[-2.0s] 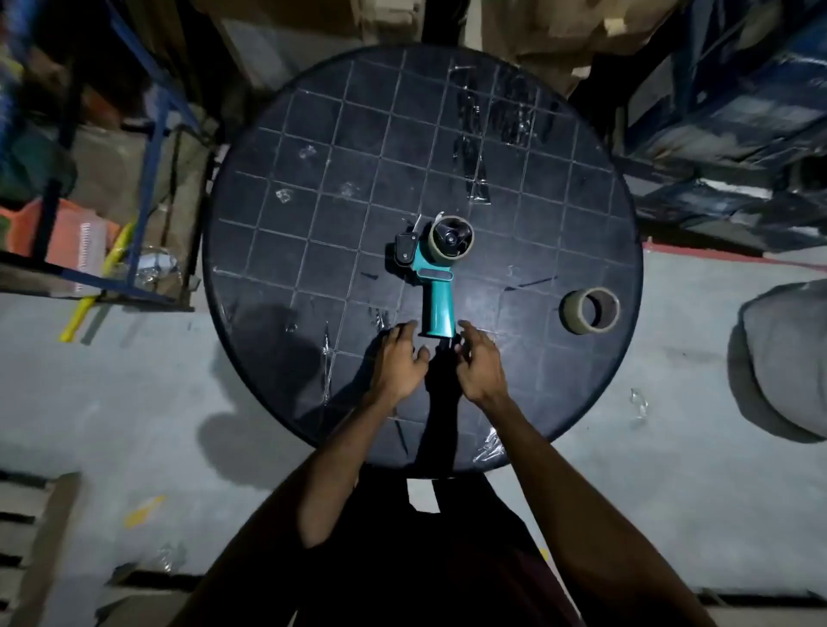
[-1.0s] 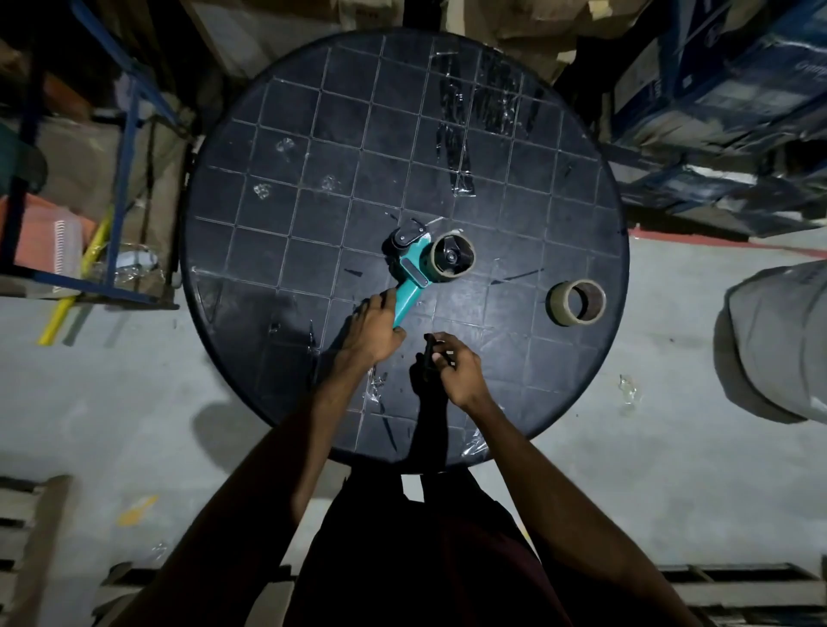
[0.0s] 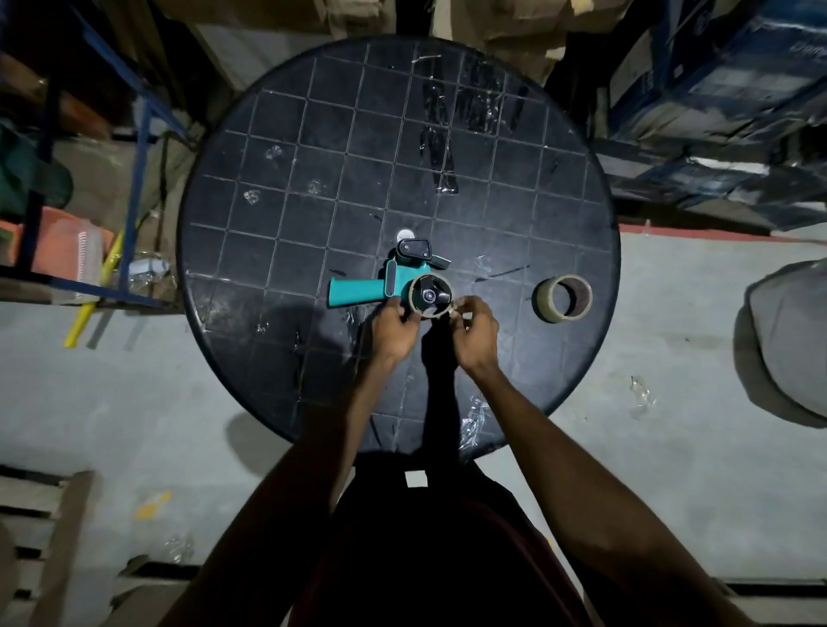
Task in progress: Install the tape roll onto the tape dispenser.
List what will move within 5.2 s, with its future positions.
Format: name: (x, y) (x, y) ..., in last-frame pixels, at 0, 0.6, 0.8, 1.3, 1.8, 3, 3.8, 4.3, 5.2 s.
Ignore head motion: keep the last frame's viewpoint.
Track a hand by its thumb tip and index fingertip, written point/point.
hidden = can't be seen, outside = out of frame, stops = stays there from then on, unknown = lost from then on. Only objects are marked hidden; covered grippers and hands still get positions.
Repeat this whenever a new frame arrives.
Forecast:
left hand: (417, 314)/(411, 316) (417, 300)/(414, 279) (420, 294)/(415, 284) (424, 292)/(419, 289) (433, 296)/(413, 289) (428, 284)/(423, 281) (424, 295)/(421, 292) (429, 290)/(419, 288) (418, 295)/(419, 285)
right hand: (460, 318)/(455, 306) (443, 296)/(443, 299) (438, 296)/(443, 305) (440, 296)/(448, 302) (441, 290)/(444, 285) (442, 288)/(446, 282) (432, 296)/(441, 293) (452, 294)/(454, 298) (436, 294)/(444, 292)

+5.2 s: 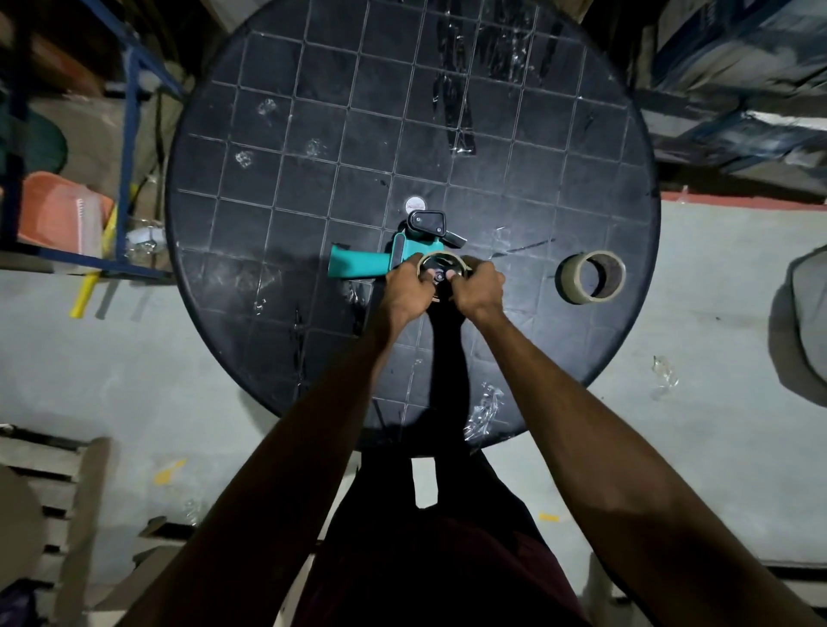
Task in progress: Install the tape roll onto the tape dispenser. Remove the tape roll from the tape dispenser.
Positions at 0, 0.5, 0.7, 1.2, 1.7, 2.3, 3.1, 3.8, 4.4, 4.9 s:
left hand: (428, 273)/(429, 261) (430, 269)/(424, 255) (430, 269)/(422, 256) (429, 268)/(417, 254) (425, 272)/(431, 254) (426, 271)/(427, 254) (431, 270)/(435, 258) (431, 268)/(430, 253) (384, 285)/(376, 252) (384, 278)/(373, 254)
right hand: (448, 271)/(457, 269) (454, 268)/(455, 267) (457, 269)/(456, 267) (452, 278)/(457, 279) (450, 273)/(456, 256) (446, 267)/(452, 257) (448, 272)/(455, 270) (448, 267)/(454, 266) (407, 310)/(444, 247) (401, 295)/(436, 239)

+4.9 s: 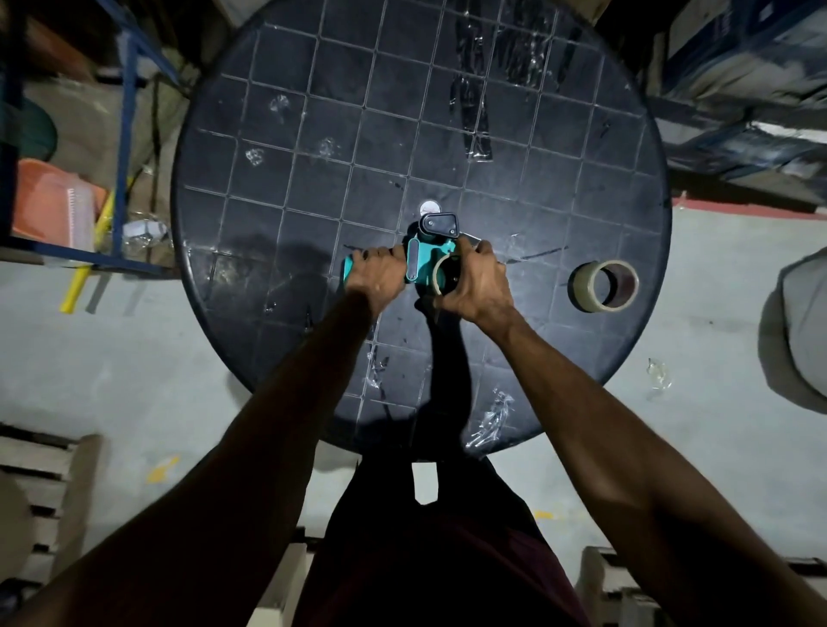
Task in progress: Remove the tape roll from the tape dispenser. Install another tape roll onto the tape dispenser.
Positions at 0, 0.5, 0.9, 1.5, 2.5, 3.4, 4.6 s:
thin brown tape roll: (452, 275) (479, 264) (462, 276) (291, 299) (254, 282) stops
thicker tan tape roll: (605, 286) (605, 286) (605, 286) (605, 286) (605, 286) (605, 288) (536, 321)
left hand: (397, 282)/(387, 258) (396, 285)/(387, 257) (378, 308)/(368, 269) (289, 374)/(265, 349) (321, 386)/(308, 363) (550, 368)/(540, 339) (487, 370)/(470, 342)
right hand: (419, 303)/(454, 245) (458, 295)/(490, 244) (447, 311)/(465, 251) (293, 339)/(270, 283) (330, 313)/(310, 273) (607, 353)/(612, 313) (535, 366)/(525, 313)

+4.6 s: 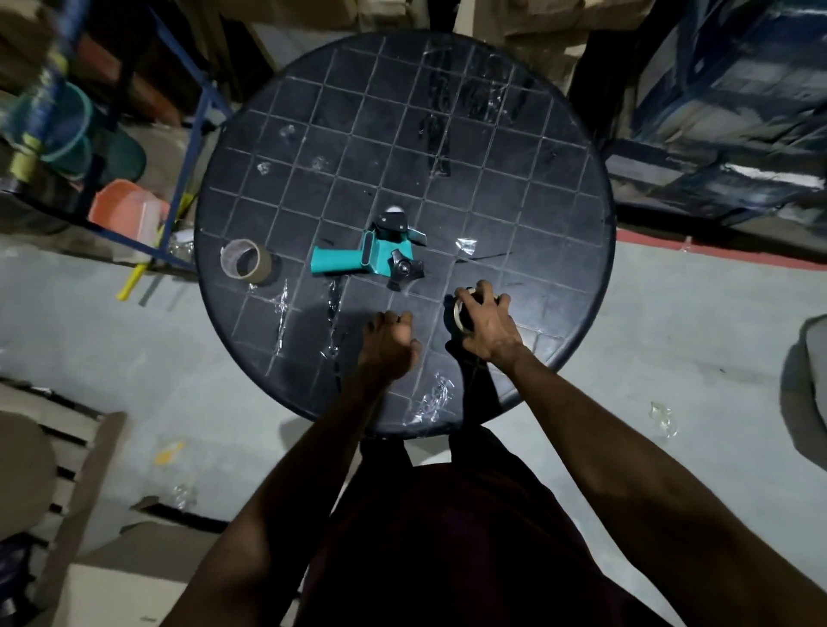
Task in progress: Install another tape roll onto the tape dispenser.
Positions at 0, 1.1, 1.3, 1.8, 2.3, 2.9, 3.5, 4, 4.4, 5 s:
thicker tan tape roll: (473, 310) (393, 263) stops
left hand: (416, 343)/(407, 319) (351, 272)/(358, 249) (352, 277)/(357, 251) (354, 282)/(359, 251) (361, 272)/(358, 225) (367, 272)/(395, 208) (361, 280)/(398, 212) stops
right hand: (463, 346)/(458, 299) (381, 286)/(388, 240) (382, 286)/(389, 240) (385, 286)/(389, 242) (383, 286)/(388, 241) (369, 288)/(386, 237) (380, 287)/(405, 232) (388, 292)/(399, 237) (377, 286)/(410, 247) (381, 289)/(406, 250)

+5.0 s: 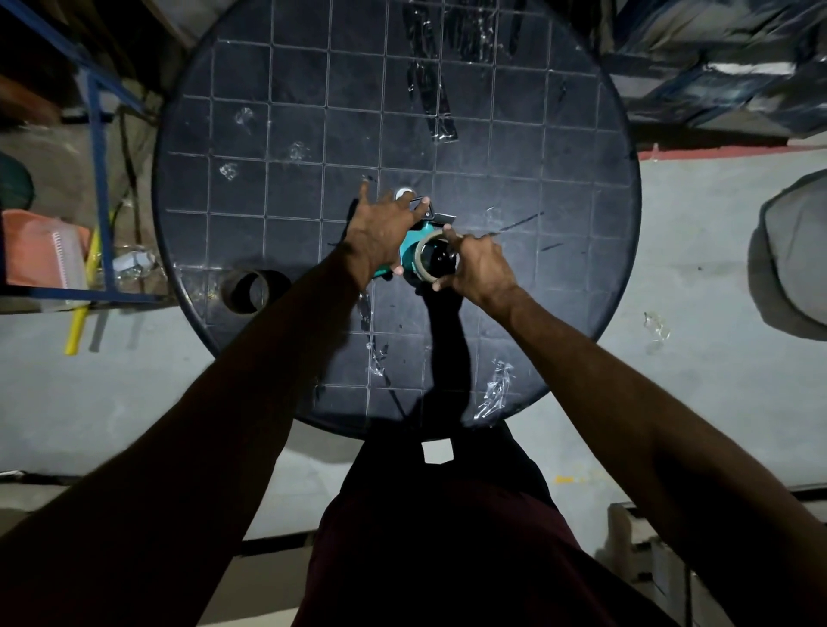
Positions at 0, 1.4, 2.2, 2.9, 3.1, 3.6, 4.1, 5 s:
left hand: (399, 278)/(424, 199) (403, 269)/(422, 198) (399, 283)/(425, 197) (399, 285)/(424, 199) (400, 284)/(425, 198) (423, 279)/(423, 200) (423, 271)/(419, 201) (424, 263)/(423, 199)
right hand: (430, 293)/(444, 240) (423, 288)/(445, 233) (426, 290)/(447, 224) (430, 299)/(445, 240) (424, 296)/(451, 242) (450, 282)/(457, 243) (443, 277)/(455, 263) (451, 272)/(465, 254)

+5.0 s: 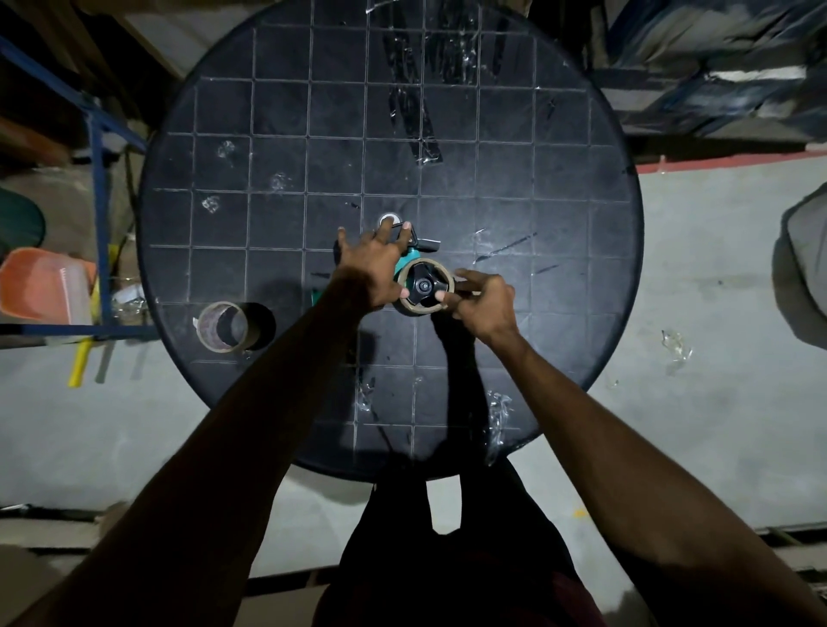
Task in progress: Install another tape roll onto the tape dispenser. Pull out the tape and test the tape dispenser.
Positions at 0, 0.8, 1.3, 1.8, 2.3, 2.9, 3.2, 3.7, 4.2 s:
teal tape dispenser: (399, 264) (399, 265) (380, 272) (377, 267) (377, 266) (387, 273) (382, 277) (388, 250) (431, 164)
thicker tan tape roll: (425, 286) (424, 286) (429, 286) (427, 286) (428, 286) (425, 287) (424, 287) (435, 236) (485, 109)
left hand: (407, 291)/(405, 224) (406, 288)/(406, 225) (415, 316)/(420, 261) (422, 314)/(413, 253) (410, 309)/(423, 247) (391, 304)/(380, 258) (363, 304)/(354, 283) (392, 288)/(377, 275) (418, 248)/(431, 207)
right hand: (437, 299)/(452, 279) (434, 306)/(442, 292) (441, 296)/(449, 282) (442, 283)/(445, 282) (440, 288)/(451, 292) (440, 289)/(448, 284) (446, 295)/(446, 279) (445, 273)/(438, 254) (403, 199)/(456, 134)

